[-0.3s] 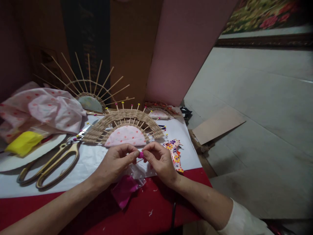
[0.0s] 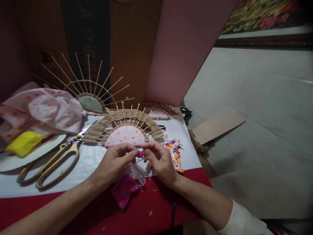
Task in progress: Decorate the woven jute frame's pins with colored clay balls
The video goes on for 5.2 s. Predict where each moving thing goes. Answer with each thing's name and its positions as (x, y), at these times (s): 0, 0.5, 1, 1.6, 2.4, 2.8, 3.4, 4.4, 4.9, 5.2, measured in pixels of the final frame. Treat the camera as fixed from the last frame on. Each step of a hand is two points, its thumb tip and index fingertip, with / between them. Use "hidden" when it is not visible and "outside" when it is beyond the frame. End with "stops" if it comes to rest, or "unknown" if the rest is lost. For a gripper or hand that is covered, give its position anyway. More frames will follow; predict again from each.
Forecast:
left hand: (141, 151)/(137, 157) (143, 152)/(139, 157) (142, 152)/(138, 159) (139, 148)/(136, 157) (140, 152)/(140, 151) (141, 153)/(138, 159) (138, 150)/(139, 150) (140, 152)/(141, 153) (141, 153)/(139, 157) (140, 152)/(140, 153)
right hand: (144, 151)/(142, 149) (142, 153)/(141, 152) (141, 153)/(142, 156) (142, 154)/(141, 152) (141, 156)/(143, 148) (140, 157)/(142, 146) (140, 157)/(142, 146) (140, 157)/(141, 147) (140, 159)/(140, 147) (141, 155)/(143, 146)

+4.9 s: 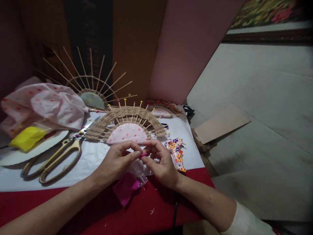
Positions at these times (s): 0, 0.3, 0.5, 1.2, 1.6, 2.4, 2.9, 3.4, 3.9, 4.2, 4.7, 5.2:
left hand: (143, 151)/(141, 155) (142, 150)/(142, 151) (142, 151)/(141, 153) (142, 151)/(140, 155) (141, 151)/(143, 148) (142, 151)/(141, 155) (140, 152)/(142, 152) (141, 151)/(140, 151) (143, 152)/(141, 153) (143, 151)/(139, 155) (142, 150)/(138, 154) (143, 150)/(140, 152)
right hand: (142, 158)/(143, 145) (143, 153)/(146, 145) (142, 155)/(144, 145) (142, 153)/(143, 154) (144, 151)/(144, 153) (142, 154)/(143, 154) (143, 153)/(143, 154) (144, 151)/(144, 152) (144, 151)/(144, 151) (145, 150)/(143, 153) (147, 147)/(145, 153) (144, 150)/(143, 156)

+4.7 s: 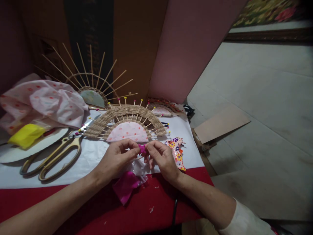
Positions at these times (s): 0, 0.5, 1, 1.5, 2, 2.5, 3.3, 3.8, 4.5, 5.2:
small piece of pink clay: (142, 149) (142, 150) (141, 148) (140, 148) (140, 149) (140, 148) (142, 149) (142, 149) (141, 147) (159, 126)
left hand: (143, 149)/(138, 153) (143, 149)/(140, 150) (143, 146)/(136, 151) (141, 146)/(136, 150) (141, 145)/(136, 152) (140, 145)/(136, 151) (140, 143)/(137, 151) (142, 148)/(140, 150) (142, 148)/(137, 151) (134, 140)/(133, 140)
right hand: (147, 145)/(145, 152) (144, 149)/(144, 154) (144, 150)/(143, 153) (142, 152)/(142, 154) (144, 153)/(142, 152) (143, 153)/(142, 150) (144, 149)/(144, 153) (144, 148)/(144, 153) (146, 147)/(144, 146) (159, 128)/(160, 127)

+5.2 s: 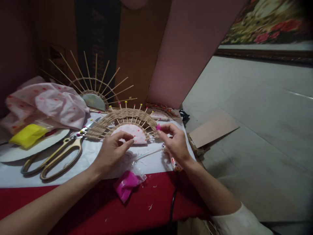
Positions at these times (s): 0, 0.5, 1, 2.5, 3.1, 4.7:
small piece of pink clay: (158, 128) (159, 127) (161, 129) (158, 131) (162, 128) (142, 126)
floral-patterned hot glue gun: (174, 160) (174, 160) (174, 160) (174, 160) (174, 160) (188, 139)
left hand: (135, 141)/(134, 141) (133, 146)/(136, 143) (135, 146)/(136, 144) (134, 147)/(136, 144) (136, 145)/(136, 142) (146, 126)/(143, 126)
right hand: (158, 130)/(158, 129) (159, 128)/(159, 129) (161, 130)/(162, 131) (159, 131)/(159, 131) (162, 130)/(163, 130) (183, 147)/(181, 145)

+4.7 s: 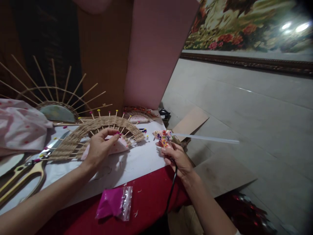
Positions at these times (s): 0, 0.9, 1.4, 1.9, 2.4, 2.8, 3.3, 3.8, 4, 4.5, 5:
small piece of pink clay: (119, 134) (122, 139) (123, 140) (122, 140) (123, 140) (122, 140) (122, 140) (138, 139) (138, 141) (144, 135) (142, 134)
floral-patterned hot glue gun: (165, 139) (152, 138) (151, 138) (151, 137) (155, 135) (165, 131) (158, 147) (158, 150) (158, 151) (159, 155) (159, 155)
left hand: (123, 134)/(120, 134) (122, 140)/(123, 139) (122, 142)/(123, 140) (121, 142)/(123, 140) (121, 142)/(123, 141) (121, 142)/(123, 141) (122, 141)/(123, 140) (140, 141)/(136, 138) (142, 143)/(139, 139) (124, 138)/(127, 137) (124, 139)/(127, 139)
right hand: (161, 148)/(160, 145) (149, 141)/(148, 149) (148, 140)/(150, 149) (148, 140)/(149, 149) (155, 136)/(150, 139) (161, 138)/(160, 137) (159, 152)/(162, 145) (140, 142)/(139, 139) (140, 142)/(139, 144) (146, 134)/(146, 135) (143, 133)/(143, 133)

